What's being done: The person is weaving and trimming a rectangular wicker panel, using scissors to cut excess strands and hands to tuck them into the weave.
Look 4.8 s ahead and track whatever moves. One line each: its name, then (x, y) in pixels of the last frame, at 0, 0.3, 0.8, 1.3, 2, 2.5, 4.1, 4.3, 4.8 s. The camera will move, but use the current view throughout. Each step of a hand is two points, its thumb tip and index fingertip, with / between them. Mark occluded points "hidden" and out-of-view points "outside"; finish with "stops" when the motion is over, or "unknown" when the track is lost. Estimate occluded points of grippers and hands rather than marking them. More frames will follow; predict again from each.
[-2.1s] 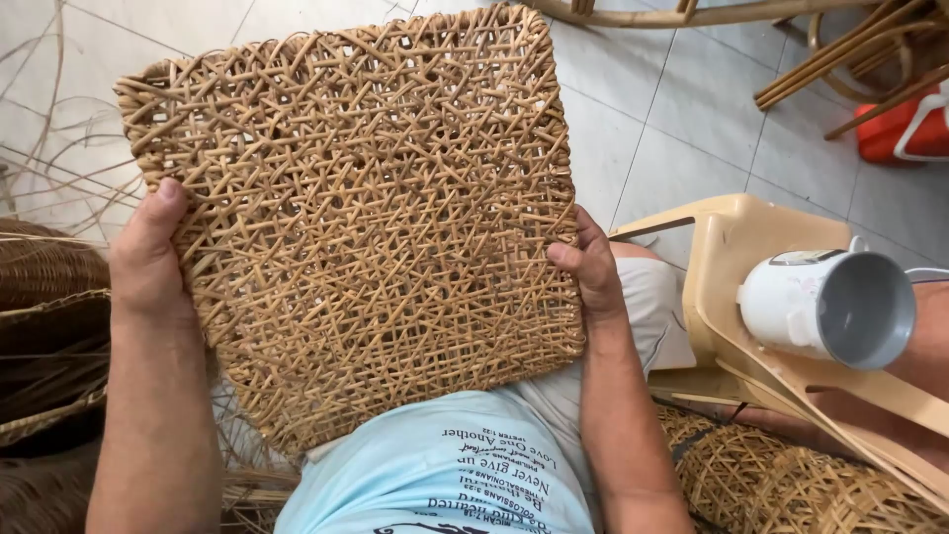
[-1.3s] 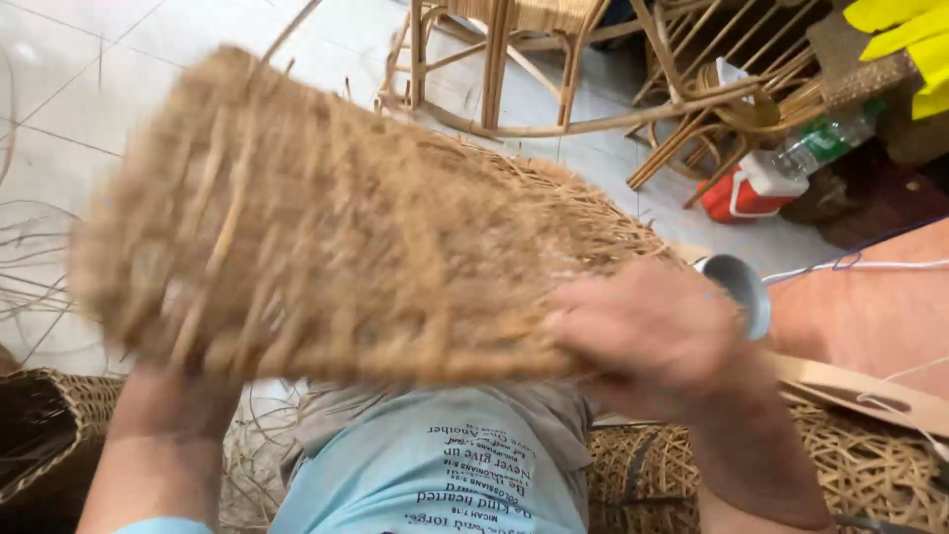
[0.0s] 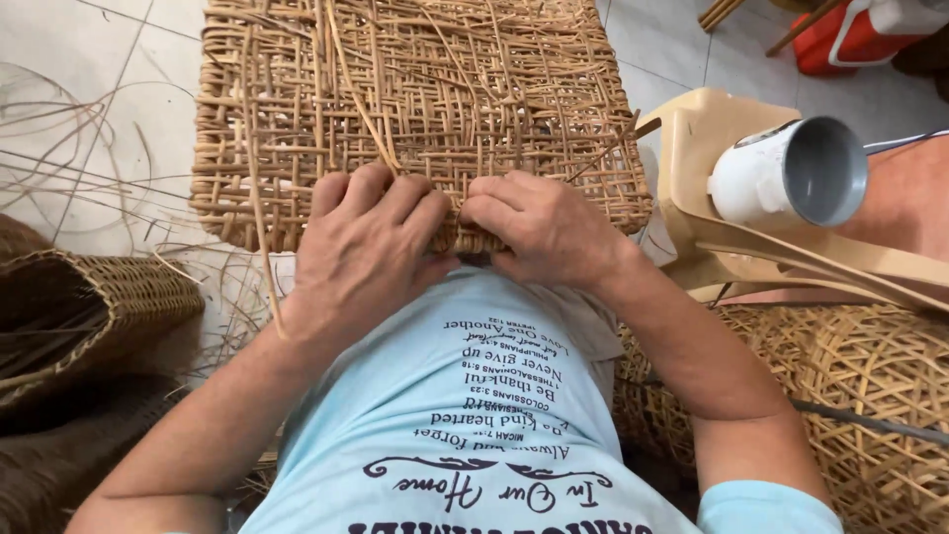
rectangular woven wicker panel: (415, 96) (435, 92) (433, 96) (433, 95) (423, 100) (426, 98) (413, 102) (425, 102) (422, 100)
left hand: (451, 260)/(437, 199) (449, 250)/(435, 210) (451, 243)/(433, 216) (443, 253)/(438, 213) (462, 207)/(436, 165) (454, 172)/(431, 142) (456, 78)/(450, 66) (461, 72)/(453, 65) (462, 58)/(462, 43)
right hand: (492, 238)/(464, 211) (475, 230)/(454, 217) (462, 220)/(483, 222) (461, 147)/(473, 146) (462, 149)/(472, 150) (482, 47)/(498, 53) unknown

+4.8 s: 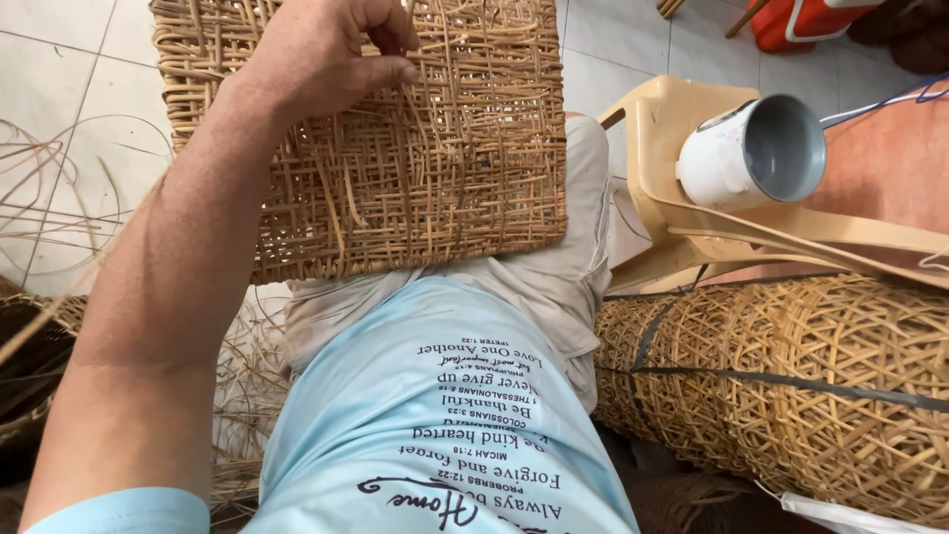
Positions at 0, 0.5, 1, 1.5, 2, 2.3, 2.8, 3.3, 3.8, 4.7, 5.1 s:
red-handled scissors: hidden hidden (491, 219) (441, 192) (479, 155) (456, 48) (460, 35) (466, 29) (456, 108) (434, 129) (440, 142)
left hand: (408, 73)/(407, 58) (407, 55)/(402, 47) (399, 51)/(399, 51) (400, 43)/(398, 48) (399, 42)/(393, 44) (401, 37)/(395, 40) (389, 97)/(379, 21) (398, 92)/(407, 57) (393, 65)/(397, 23) (417, 46)/outside (413, 153)/(438, 24)

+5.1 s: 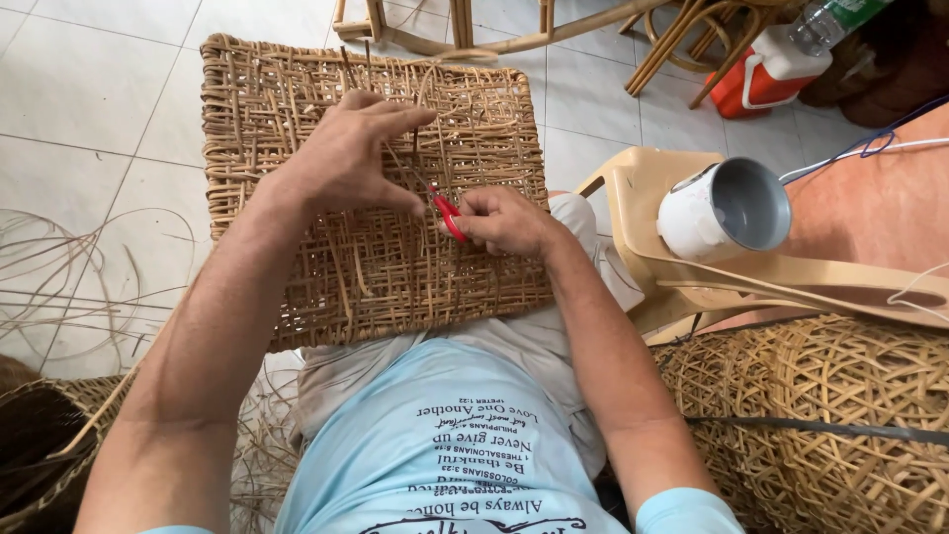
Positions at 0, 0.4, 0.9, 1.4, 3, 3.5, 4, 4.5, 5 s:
red-handled scissors: (440, 205) (432, 195) (445, 201) (789, 329) hidden hidden hidden hidden hidden
left hand: (418, 215)/(435, 111) (413, 229)/(425, 105) (412, 230)/(423, 98) (416, 227)/(417, 90) unknown
right hand: (448, 228)/(472, 235) (444, 226)/(474, 229) (457, 231)/(487, 235) (787, 367)/(804, 344) unknown

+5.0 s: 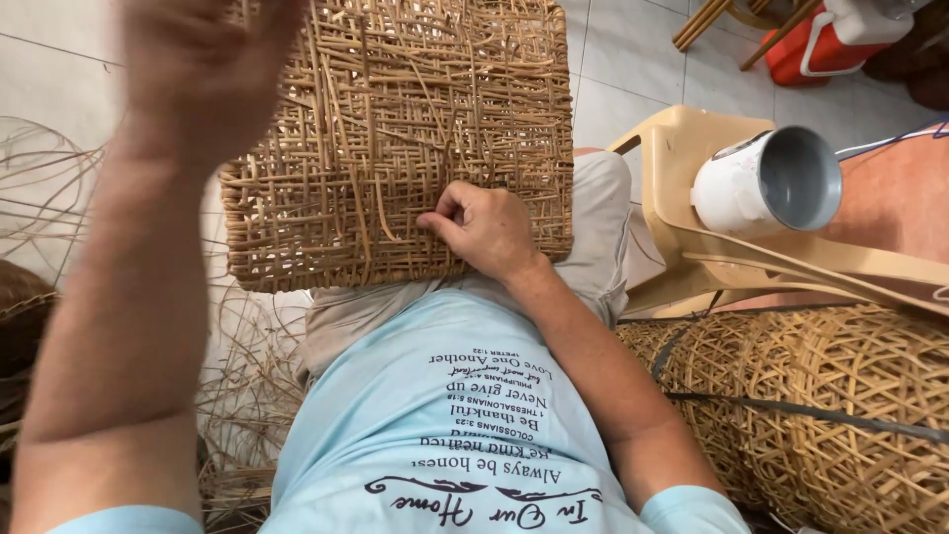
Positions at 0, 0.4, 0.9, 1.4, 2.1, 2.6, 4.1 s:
rectangular woven wicker panel: (400, 136) (394, 125) (399, 128) (401, 130) (419, 132) (430, 128) (404, 138)
long pale wicker strand: hidden hidden hidden (324, 327) (313, 302) (312, 303) (323, 366)
right hand: (422, 218)/(445, 222) (421, 217)/(441, 215) (421, 213)/(453, 203) (424, 217)/(458, 208) (498, 264)/(471, 269) (495, 216)/(453, 217) (470, 234)/(436, 226)

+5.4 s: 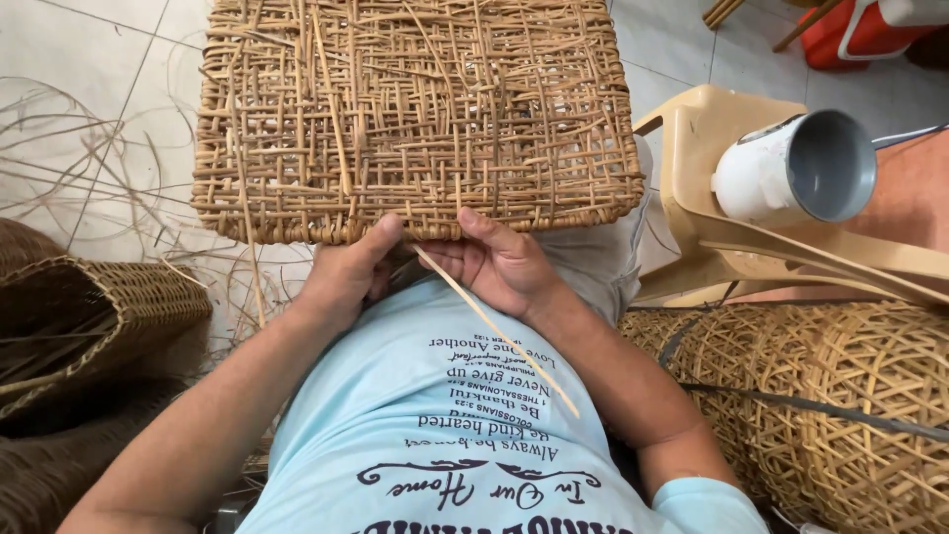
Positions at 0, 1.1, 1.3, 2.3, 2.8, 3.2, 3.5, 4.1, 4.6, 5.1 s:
rectangular woven wicker panel: (415, 104) (407, 113) (412, 111) (392, 97) (405, 93) (417, 104) stops
long pale wicker strand: (297, 303) (261, 284) (258, 284) (285, 229) (275, 216) (278, 215) (276, 214) (274, 213) (286, 216) (284, 214)
left hand: (396, 222)/(382, 272) (399, 234)/(394, 243) (401, 238)/(398, 252) (374, 265)/(373, 265) (403, 233)/(396, 219) (405, 226)/(394, 220) (403, 224)/(396, 223) (401, 233)/(393, 217) (403, 236)/(416, 216) (403, 235)/(415, 218)
right hand: (469, 212)/(428, 208) (479, 335)/(465, 298) (464, 290)/(458, 278) (423, 192)/(403, 182) (419, 187)/(399, 171) (455, 172)/(440, 145) (450, 156)/(439, 129) (460, 145)/(464, 101) (445, 117)/(445, 76) (449, 121)/(447, 83)

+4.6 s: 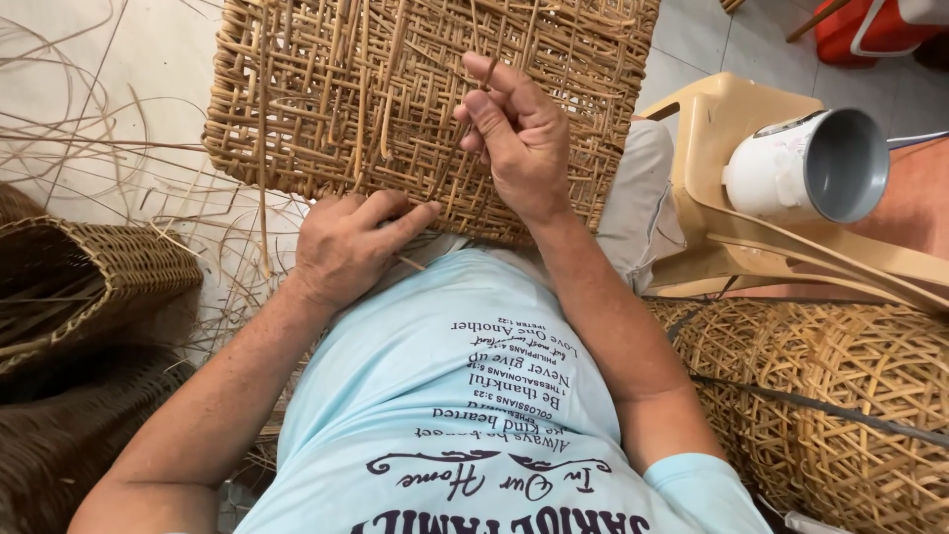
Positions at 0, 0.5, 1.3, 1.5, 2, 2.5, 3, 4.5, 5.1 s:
left hand: (417, 224)/(432, 204) (417, 224)/(431, 206) (418, 223)/(410, 216) stops
right hand: (471, 102)/(474, 59) (476, 107)/(480, 67) (484, 125)/(483, 96) (480, 123)/(476, 105) (455, 228)/(447, 219) (459, 187)/(454, 177) (446, 168)/(438, 158) (457, 186)/(451, 173) (468, 149)/(463, 140)

